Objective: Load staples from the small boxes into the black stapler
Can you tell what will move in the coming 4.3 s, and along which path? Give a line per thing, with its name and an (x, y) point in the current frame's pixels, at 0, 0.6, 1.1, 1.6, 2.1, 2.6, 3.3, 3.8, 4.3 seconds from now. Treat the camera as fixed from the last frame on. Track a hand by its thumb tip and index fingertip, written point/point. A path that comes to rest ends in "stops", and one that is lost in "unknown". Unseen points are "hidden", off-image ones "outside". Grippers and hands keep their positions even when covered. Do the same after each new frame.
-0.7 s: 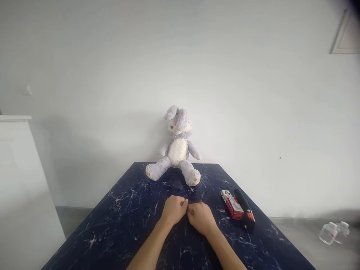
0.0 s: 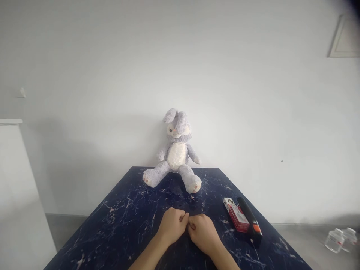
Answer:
left hand: (186, 213)/(180, 227) (186, 211)/(181, 224) (186, 211)/(182, 224) (186, 211)/(184, 224) (186, 212)/(184, 224) (186, 212)/(184, 224) (187, 212)/(184, 224) (188, 214)/(184, 227) (202, 230)/(196, 241)
right hand: (193, 224)/(196, 232) (193, 223)/(196, 231) (192, 222)/(194, 230) (193, 221)/(194, 230) (192, 221)/(194, 231) (193, 221)/(194, 231) (193, 221)/(195, 230) (207, 236)/(214, 252) (209, 239)/(217, 253)

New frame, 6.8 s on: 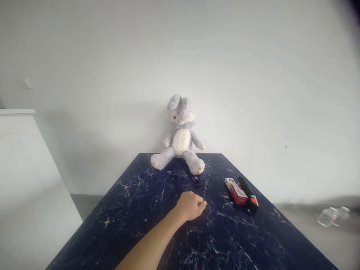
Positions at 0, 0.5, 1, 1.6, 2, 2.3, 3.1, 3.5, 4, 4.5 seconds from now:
black stapler with orange end: (248, 194) (248, 194) (248, 194) (230, 185) (180, 194) (153, 198) (152, 198) (151, 196) (151, 196) (155, 195)
red and white staple box: (238, 192) (238, 192) (238, 192) (222, 188) (170, 195) (143, 194) (142, 192) (142, 190) (143, 192) (143, 193)
red and white staple box: (240, 200) (240, 200) (240, 200) (223, 196) (171, 204) hidden hidden hidden hidden hidden
red and white staple box: (240, 202) (240, 202) (240, 202) (223, 199) (171, 207) hidden hidden hidden hidden hidden
small white printed box: (230, 182) (230, 182) (230, 182) (230, 182) (230, 182) (230, 182) (154, 183) (145, 187) stops
left hand: (206, 202)/(199, 210) (206, 201)/(199, 210) (205, 200)/(198, 210) (163, 214)/(153, 228) (156, 210)/(158, 201) (144, 199)/(145, 191) (145, 211)/(149, 191) (144, 201)/(146, 190) (142, 208)/(142, 191) (140, 202)/(146, 192)

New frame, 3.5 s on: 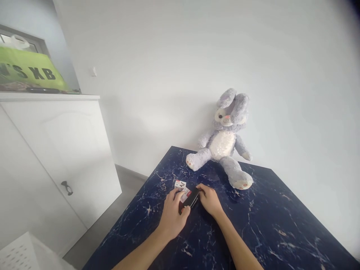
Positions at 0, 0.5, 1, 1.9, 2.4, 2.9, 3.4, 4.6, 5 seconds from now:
black stapler with orange end: (191, 200) (191, 202) (196, 204) (193, 207) (192, 206) (193, 205) (193, 210) (198, 227) (198, 227)
red and white staple box: (184, 194) (186, 196) (186, 198) (171, 189) (171, 191) (168, 190) (169, 191) (178, 195) (179, 196)
left hand: (186, 206)/(187, 195) (183, 211)/(183, 193) (182, 205)/(187, 196) (171, 193)/(168, 184) (169, 194)/(169, 184) (167, 193)/(168, 184) (168, 193)/(168, 186) (173, 192)/(174, 189) (173, 193)/(171, 184)
right hand: (203, 193)/(194, 192) (204, 198)/(194, 193) (208, 192)/(202, 189) (206, 195)/(201, 192) (204, 193)/(203, 190) (204, 193)/(205, 187) (209, 199)/(201, 195) (194, 198)/(189, 194) (192, 198)/(186, 193)

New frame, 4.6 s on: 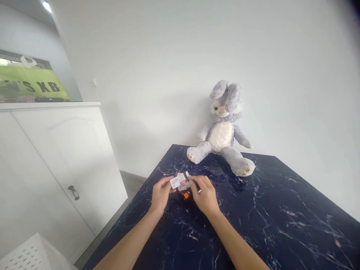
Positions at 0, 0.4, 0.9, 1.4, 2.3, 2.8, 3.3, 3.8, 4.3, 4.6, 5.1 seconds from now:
red and white staple box: (178, 181) (180, 182) (185, 184) (189, 184) (192, 187) (193, 189) (181, 184) (166, 181) (163, 185) stops
red and white staple box: (184, 187) (184, 187) (184, 187) (184, 187) (184, 187) (184, 187) (184, 187) (184, 187) (183, 185) (175, 184) hidden
left hand: (174, 179)/(175, 177) (174, 181)/(172, 173) (180, 182)/(180, 183) (183, 186)/(183, 185) (185, 192)/(185, 185) (187, 195)/(187, 182) (177, 180)/(178, 174) (171, 186)/(170, 173) (182, 189)/(182, 188) (170, 186)/(175, 182) (190, 203)/(190, 182)
right hand: (194, 182)/(190, 179) (193, 182)/(187, 179) (195, 179)/(193, 176) (200, 177)/(198, 176) (199, 180)/(195, 176) (199, 183)/(193, 181) (197, 182)/(193, 178) (207, 176)/(201, 175) (205, 176)/(202, 174) (203, 176)/(202, 173) (203, 173)/(201, 169)

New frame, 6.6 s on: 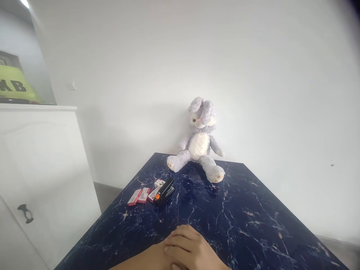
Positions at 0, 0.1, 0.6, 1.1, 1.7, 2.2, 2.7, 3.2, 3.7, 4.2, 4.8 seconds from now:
black stapler with orange end: (164, 193) (164, 193) (168, 190) (218, 228) (217, 228) (219, 235) (212, 229) (207, 229) (208, 226) (205, 227) (214, 229)
red and white staple box: (134, 197) (134, 197) (155, 192) hidden hidden (173, 223) (173, 223) (173, 223) (173, 223) (173, 223) (186, 224)
red and white staple box: (144, 195) (144, 195) (159, 188) (188, 236) (183, 222) (179, 219) (179, 219) (179, 219) (179, 219) (168, 198) (169, 198)
red and white staple box: (153, 194) (153, 194) (163, 187) (208, 246) (208, 246) (201, 240) (180, 208) stops
small white printed box: (159, 183) (159, 183) (182, 190) (205, 197) (200, 202) (202, 202) (200, 210) stops
left hand: (186, 236)/(194, 221) (195, 236)/(201, 231) (160, 174)/(164, 179) (198, 218)/(205, 213) (181, 220)/(187, 212) outside/(213, 251) outside (185, 224)/(190, 220) (184, 226)/(192, 221) (161, 196)/(163, 197) (183, 228)/(184, 221)
right hand: (172, 265)/(160, 251) (180, 244)/(172, 227) (231, 203)/(232, 218) (227, 214)/(216, 205) (208, 197)/(203, 198) (210, 206)/(201, 196) (213, 216)/(204, 215) (219, 243)/(218, 238) (216, 237)/(215, 231) (237, 227)/(240, 237) (233, 225)/(229, 216)

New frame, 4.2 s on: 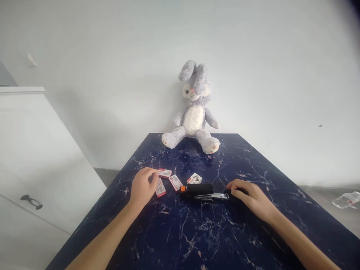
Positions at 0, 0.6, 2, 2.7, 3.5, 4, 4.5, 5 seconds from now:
black stapler with orange end: (200, 193) (209, 194) stops
red and white staple box: (160, 188) (175, 192) (201, 202) (192, 195) (186, 188) (192, 193) (194, 194) (189, 200)
left hand: (157, 172)/(159, 173) (179, 196)/(180, 190) (189, 200)/(188, 188) (183, 195)/(185, 188) (176, 187)/(179, 184) (184, 193)/(184, 187) (189, 196)/(188, 187) (193, 202)/(193, 190)
right hand: (230, 189)/(232, 196) (226, 187)/(223, 181) (207, 216)/(202, 195) (211, 200)/(204, 192) (218, 192)/(218, 196) (216, 202)/(215, 205) (213, 202)/(214, 209) (210, 207)/(211, 216)

